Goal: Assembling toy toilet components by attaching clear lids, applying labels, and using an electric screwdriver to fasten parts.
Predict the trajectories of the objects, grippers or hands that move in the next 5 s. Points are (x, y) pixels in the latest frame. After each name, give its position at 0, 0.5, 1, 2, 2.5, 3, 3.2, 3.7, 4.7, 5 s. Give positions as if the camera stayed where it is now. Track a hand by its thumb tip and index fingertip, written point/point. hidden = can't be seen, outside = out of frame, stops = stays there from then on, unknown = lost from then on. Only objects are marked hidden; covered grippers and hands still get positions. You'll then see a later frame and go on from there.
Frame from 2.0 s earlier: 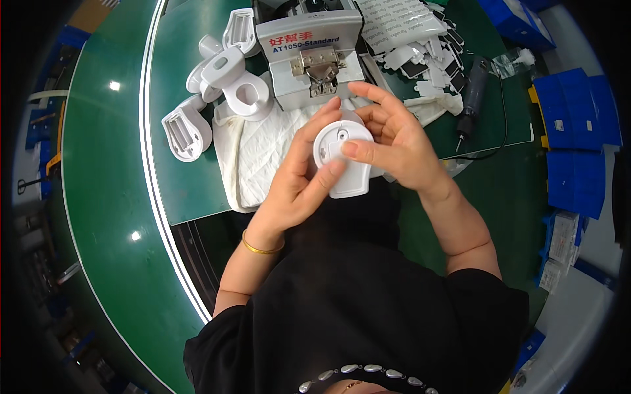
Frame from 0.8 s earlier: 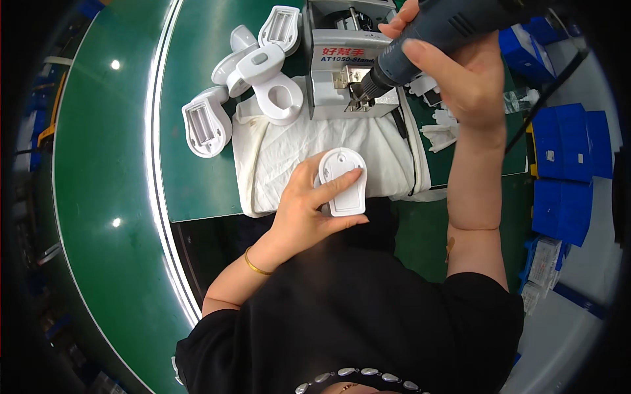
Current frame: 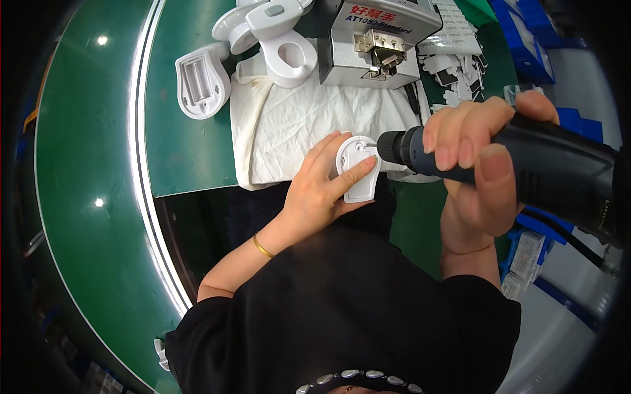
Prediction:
white toy toilet: (358, 168) (360, 168) (359, 167) (355, 167) (353, 167) (366, 147) (377, 116) (409, 137) (478, 24) (480, 36)
dark electric screwdriver: (513, 158) (502, 168) (491, 161) (527, 153) (518, 112) (487, 115) (507, 111) stops
right hand: (493, 156)/(519, 73) (467, 167)/(499, 93) (432, 139)/(466, 89) (408, 120)/(435, 70) (510, 88)/(513, 91) (485, 97)/(491, 95) (455, 115)/(465, 82) (414, 192)/(409, 109) (466, 42)/(466, 38) (489, 53)/(483, 50)

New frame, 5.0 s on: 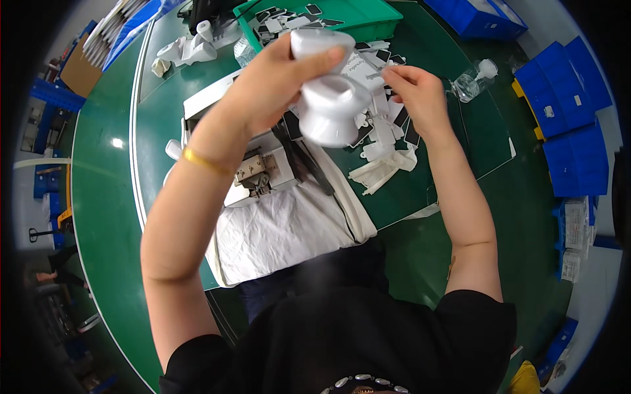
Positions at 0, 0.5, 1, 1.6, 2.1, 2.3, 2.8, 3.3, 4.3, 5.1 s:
white toy toilet: (328, 89) (326, 226) (323, 245) (330, 245) (332, 244) (331, 242) (329, 241) (330, 242) (122, 103) (135, 77)
clear ingenuity logo label: (380, 67) (346, 188) (317, 231) (320, 226) (321, 225) (321, 223) (318, 221) (323, 221) hidden hidden
left hand: (340, 55)/(331, 46) (278, 174)/(310, 169) (272, 195)/(311, 195) (276, 196)/(316, 191) (281, 198)/(316, 191) (292, 210)/(311, 191) (310, 227)/(310, 189) (310, 216)/(312, 192) (126, 90)/(108, 97) (188, 47)/(171, 45)
right hand: (384, 76)/(381, 74) (402, 168)/(360, 181) (363, 209)/(329, 226) (363, 205)/(331, 222) (367, 203)/(333, 221) (367, 202)/(332, 219) (364, 209)/(332, 218) (335, 223)/(349, 173) (384, 99)/(381, 68) (248, 31)/(241, 9)

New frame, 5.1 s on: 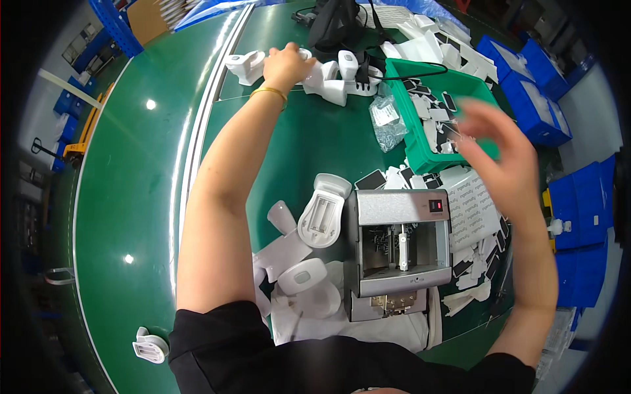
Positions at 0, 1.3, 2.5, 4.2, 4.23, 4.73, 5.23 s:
dark electric screwdriver: hidden hidden hidden (515, 272) (512, 268) (472, 391) outside
white toy toilet: hidden (138, 318) (389, 372) (394, 367) (389, 366) (377, 354) (377, 358)
white toy toilet: (302, 59) (309, 160) (316, 149) stops
white toy toilet: (326, 85) (380, 135) hidden hidden hidden hidden hidden
white plastic battery cover: hidden hidden (500, 254) (393, 367) (388, 366) (377, 357) (377, 361)
left hand: (314, 63)/(292, 47) (288, 201)/(282, 140) outside/(387, 329) (392, 383)/(395, 349) (388, 381)/(390, 348) (381, 374)/(386, 343) (378, 371)/(390, 353)
right hand: (460, 144)/(461, 107) (400, 135)/(384, 95) (492, 270)/(501, 245) (509, 258)/(517, 251) (509, 255)/(516, 250) (495, 335)/(531, 300) (451, 359)/(507, 314)

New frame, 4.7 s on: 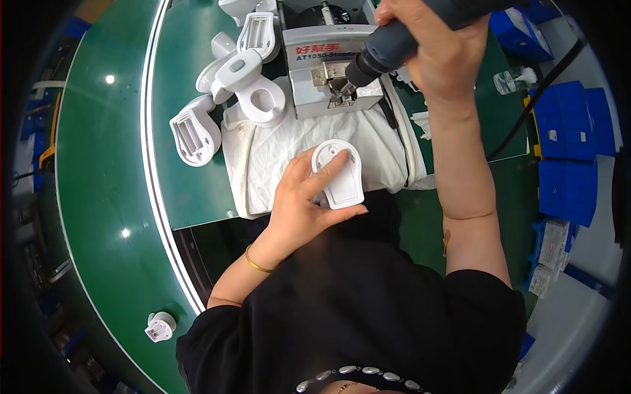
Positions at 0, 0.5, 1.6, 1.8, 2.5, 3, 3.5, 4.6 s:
dark electric screwdriver: (419, 28) (320, 46) (387, 172) (380, 171) (484, 106) (491, 89) (497, 68) (497, 68)
white toy toilet: (338, 174) (345, 192) (347, 189) (348, 187) (346, 194) (413, 107) (406, 124) (458, 92)
sheet of logo labels: (414, 37) (414, 37) (414, 37) (414, 37) (414, 37) (407, 30) stops
white plastic battery cover: (340, 179) (347, 197) (351, 198) (352, 197) hidden hidden hidden hidden
left hand: (355, 211)/(343, 154) (355, 218)/(355, 175) (356, 213)/(355, 176) (355, 211)/(355, 175) (332, 205)/(360, 195) (386, 88)/(410, 95) (384, 94)/(403, 99) (453, 71)/(439, 69)
right hand: (413, 1)/outside (355, 7)/outside (365, 165)/(373, 119) (365, 161)/(375, 110) (479, 90)/(479, 95) (438, 30)/(438, 30) (426, 36)/(433, 27) (426, 15)/(425, 16)

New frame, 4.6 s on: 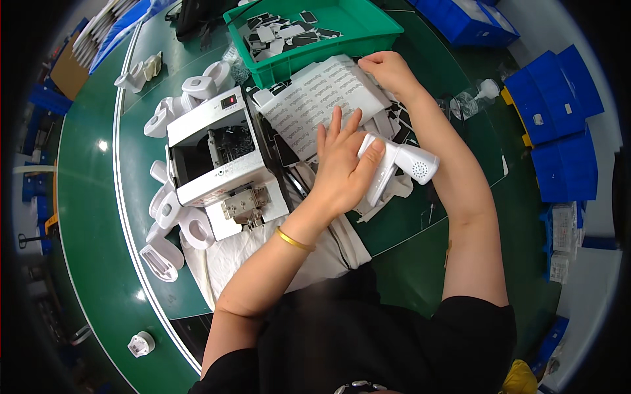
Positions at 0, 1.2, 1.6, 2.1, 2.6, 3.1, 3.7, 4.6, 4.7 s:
white toy toilet: (394, 165) (402, 170) (403, 169) (402, 166) (316, 205) (304, 258) (293, 279) (299, 278) (299, 278)
sheet of logo labels: (323, 106) (326, 118) (326, 119) (328, 117) (315, 170) stops
clear ingenuity logo label: hidden hidden (351, 70) (369, 65) (379, 212) (305, 258) (288, 262) (293, 257) (293, 258)
left hand: (380, 147)/(372, 140) (393, 153)/(376, 144) (393, 152)/(376, 144) (393, 152)/(376, 135) (294, 201)/(323, 182) (268, 240)/(300, 219) (256, 250)/(279, 224) stops
right hand: (359, 63)/(361, 61) (358, 78)/(362, 73) (361, 76)/(365, 73) (381, 71)/(383, 67) (413, 214)/(398, 204) (327, 256)/(318, 244) (312, 262)/(302, 256) (315, 257)/(307, 249) (314, 258)/(307, 250)

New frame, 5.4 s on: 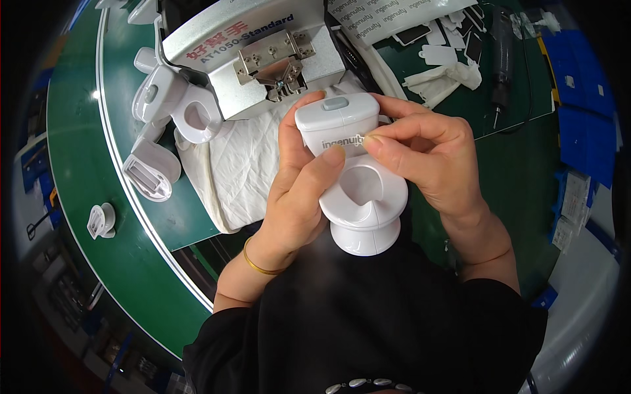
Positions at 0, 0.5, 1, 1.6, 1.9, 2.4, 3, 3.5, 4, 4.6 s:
white toy toilet: (355, 173) (347, 169) (346, 172) hidden (93, 13) (90, 16) (86, 21) stops
white toy toilet: hidden hidden hidden (74, 217) (74, 217) (82, 194) (166, 355) (319, 204) (332, 204) (361, 213)
white plastic battery cover: hidden hidden hidden hidden hidden hidden (443, 45) (331, 220) (334, 206) (361, 218)
left hand: (333, 146)/(318, 92) (334, 139)/(316, 99) (287, 115)/(324, 97) unknown
right hand: (375, 147)/(368, 133) (381, 144)/(375, 128) (370, 142)/(358, 70) outside outside outside (444, 69)/(451, 50) (354, 206)/(345, 178) (345, 189)/(346, 115) (394, 141)/(389, 84)

